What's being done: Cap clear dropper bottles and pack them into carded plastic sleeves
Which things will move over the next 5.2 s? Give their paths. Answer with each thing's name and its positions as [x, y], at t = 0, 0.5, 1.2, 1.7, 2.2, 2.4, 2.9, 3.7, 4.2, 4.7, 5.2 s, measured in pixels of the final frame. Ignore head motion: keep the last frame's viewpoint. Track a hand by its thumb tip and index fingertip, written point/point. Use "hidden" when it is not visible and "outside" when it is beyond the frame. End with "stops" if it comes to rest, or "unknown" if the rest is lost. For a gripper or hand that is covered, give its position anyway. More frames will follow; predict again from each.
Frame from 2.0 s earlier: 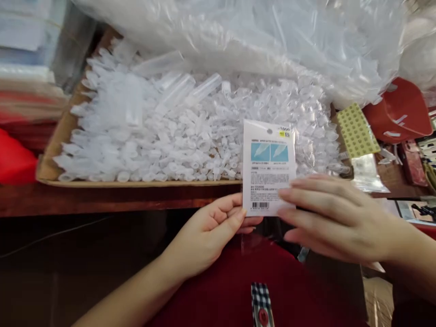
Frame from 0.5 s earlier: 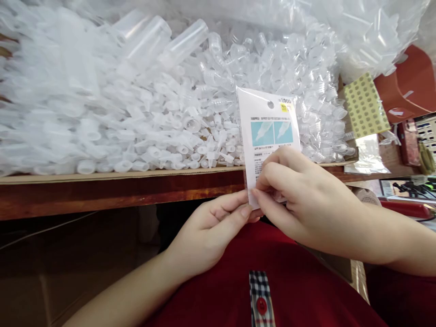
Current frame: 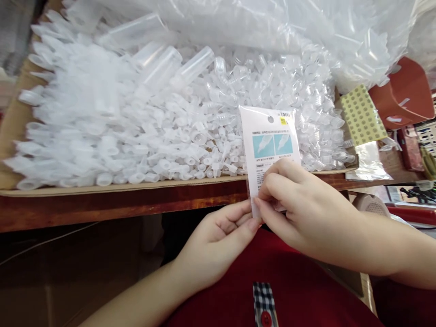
carded plastic sleeve: [271, 159] [270, 158] [273, 162] [271, 172] [267, 171] [269, 169] [267, 168] [251, 185] [230, 208] [273, 234] [279, 241]
left hand: [261, 217]/[271, 193] [261, 211]/[277, 195] [253, 202]/[270, 206] [260, 208]/[264, 207] [257, 207]/[256, 206] [261, 209]/[259, 207] [268, 209]/[267, 198] [265, 215]/[270, 207] [244, 230]/[249, 224] unknown

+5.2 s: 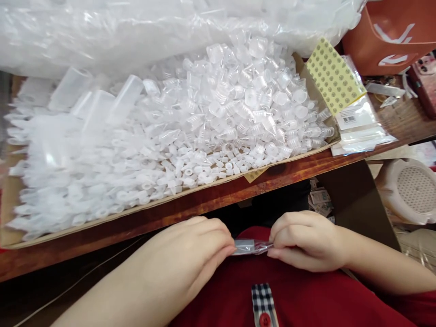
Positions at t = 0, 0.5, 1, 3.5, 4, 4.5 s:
carded plastic sleeve: [245, 247] [253, 244] [258, 252] hidden hidden hidden
left hand: [230, 243]/[236, 257] [232, 241]/[237, 253] [228, 254]/[237, 258] unknown
right hand: [274, 255]/[277, 258] [273, 232]/[284, 237] [274, 243]/[276, 246] outside unknown

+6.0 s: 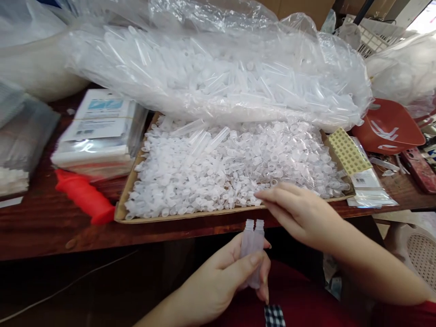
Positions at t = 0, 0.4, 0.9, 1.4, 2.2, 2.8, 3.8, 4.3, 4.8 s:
pair of clear dropper bottles: [252, 252] [235, 253] [239, 247] [262, 247] [271, 251] [231, 247] [254, 257] [262, 258] [259, 258]
white dropper nozzle: hidden hidden hidden [266, 228] [274, 235] [228, 212] [256, 217] [264, 224] [266, 231]
white dropper nozzle: hidden hidden hidden hidden hidden hidden [269, 222] [282, 230] [278, 241]
left hand: [262, 255]/[269, 251] [244, 250]/[249, 258] [250, 242]/[255, 251] [275, 249]/[278, 239] [285, 249]/[272, 269] [238, 233]/[248, 237] [262, 242]/[274, 251] [272, 257]/[278, 261] [276, 259]/[274, 263]
right hand: [265, 203]/[251, 199] [239, 188]/[240, 192] [245, 188]/[239, 190] [266, 230]/[259, 227] [276, 231]/[272, 235] [240, 184]/[244, 187] [276, 221]/[263, 224] [286, 238]/[283, 234] [283, 253]/[282, 246]

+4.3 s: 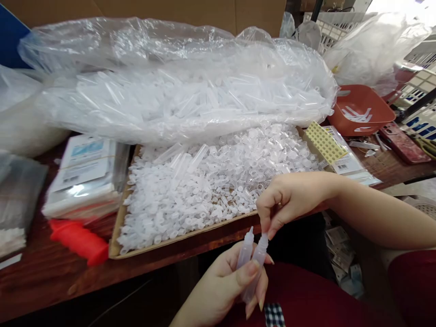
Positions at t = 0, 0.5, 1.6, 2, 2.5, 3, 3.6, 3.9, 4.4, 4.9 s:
pair of clear dropper bottles: [251, 267] [249, 267] [212, 276] [225, 273] [253, 261] [263, 263] [254, 269] [252, 276] [248, 275] [240, 268]
white dropper nozzle: [251, 233] [253, 239] [204, 233] [219, 231] [244, 228] [258, 226] [252, 233] [251, 237] [248, 236] [242, 244]
white dropper nozzle: [264, 236] [263, 247] [213, 234] [231, 231] [263, 228] hidden hidden hidden hidden hidden
clear pointed bottle cap: hidden hidden hidden [229, 199] [262, 222] [277, 235] [273, 241] [271, 248] [268, 246] [260, 250]
left hand: [258, 264]/[269, 266] [262, 266]/[267, 268] [216, 256]/[229, 257] [232, 263]/[243, 259] [266, 260]/[270, 249] [274, 256]/[282, 253] [263, 265]/[277, 265] [262, 273]/[274, 278] [260, 272]/[268, 279] [256, 272]/[259, 277]
right hand: [269, 243]/[266, 239] [268, 258]/[267, 251] [203, 204]/[202, 190] [232, 208]/[220, 194] [267, 224]/[260, 215] [261, 232]/[286, 230] [272, 230]/[267, 232] [272, 256]/[271, 252] [271, 261]/[266, 253] [259, 265]/[252, 254]

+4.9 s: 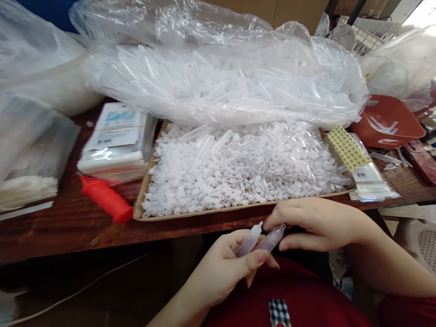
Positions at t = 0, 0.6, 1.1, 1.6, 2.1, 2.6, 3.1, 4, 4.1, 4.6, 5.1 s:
pair of clear dropper bottles: [257, 247] [248, 245] [253, 249] [266, 251] [268, 249] [271, 246] [291, 241] [344, 217] [351, 219] [425, 231] outside
carded plastic sleeve: [365, 173] [365, 173] [365, 173] [365, 173] [365, 173] [365, 173] [365, 173] [365, 173] [365, 173] [372, 163] [378, 165]
white dropper nozzle: [260, 226] [249, 215] [255, 217] [273, 227] hidden hidden hidden hidden hidden hidden hidden
clear pointed bottle cap: [278, 233] [267, 222] [270, 224] [284, 236] [287, 239] [289, 237] hidden hidden hidden outside outside
clear pointed bottle cap: hidden hidden [267, 177] [280, 217] [287, 218] [293, 219] [298, 220] [396, 227] [405, 228] outside outside
left hand: [274, 251]/[272, 258] [263, 241]/[268, 248] [266, 243]/[274, 248] [282, 253]/[268, 277] [286, 252]/[271, 280] [289, 250]/[270, 281] [312, 241]/[290, 266] [363, 220]/[349, 210] [368, 225]/[346, 212] [389, 176]/[382, 167] [388, 177]/[379, 164]
right hand: [277, 246]/[268, 237] [265, 200]/[263, 198] [264, 184]/[263, 176] [283, 224]/[270, 227] [265, 233]/[281, 232] [274, 230]/[282, 229] [298, 225]/[293, 224] [378, 251]/[337, 235] [374, 245]/[346, 232] [405, 224]/[396, 218] [426, 224]/[406, 216]

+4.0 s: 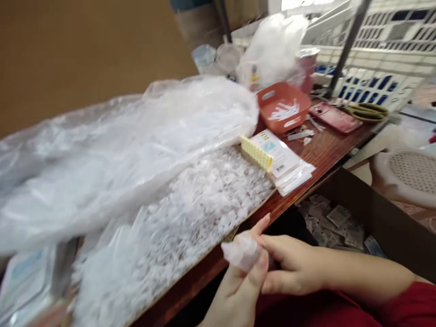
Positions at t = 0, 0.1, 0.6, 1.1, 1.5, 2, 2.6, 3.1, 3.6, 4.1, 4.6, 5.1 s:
pair of clear dropper bottles: [247, 254] [261, 246] [351, 195] [366, 188] [338, 180] [218, 236] outside [207, 311] outside [202, 319] outside hidden
carded plastic sleeve: [277, 156] [277, 156] [285, 154] [291, 152] [292, 201] [199, 270] [140, 285] [177, 274] [173, 286] [181, 284] [170, 290] [171, 309]
clear pointed bottle cap: hidden hidden [376, 197] [392, 189] [354, 167] [226, 218] [199, 303] hidden hidden hidden hidden hidden
clear pointed bottle cap: [315, 217] [325, 211] [366, 185] [382, 178] [336, 158] [206, 217] [190, 312] hidden hidden hidden hidden hidden
left hand: [261, 249]/[267, 228] [275, 245]/[274, 225] [298, 162]/[295, 153] [296, 165]/[292, 152] [274, 242]/[298, 211] [194, 326]/[195, 283] outside/[141, 303] outside/[177, 294] outside/[171, 294] outside/[189, 274] outside/[177, 304] outside/[218, 315]
right hand: [259, 297]/[252, 275] [266, 282]/[258, 266] [334, 199]/[324, 196] [347, 190]/[332, 189] [330, 194]/[313, 201] [209, 266]/[204, 274] outside outside outside/[223, 258] outside/[188, 278] [212, 321]/[182, 286] [211, 301]/[171, 319]

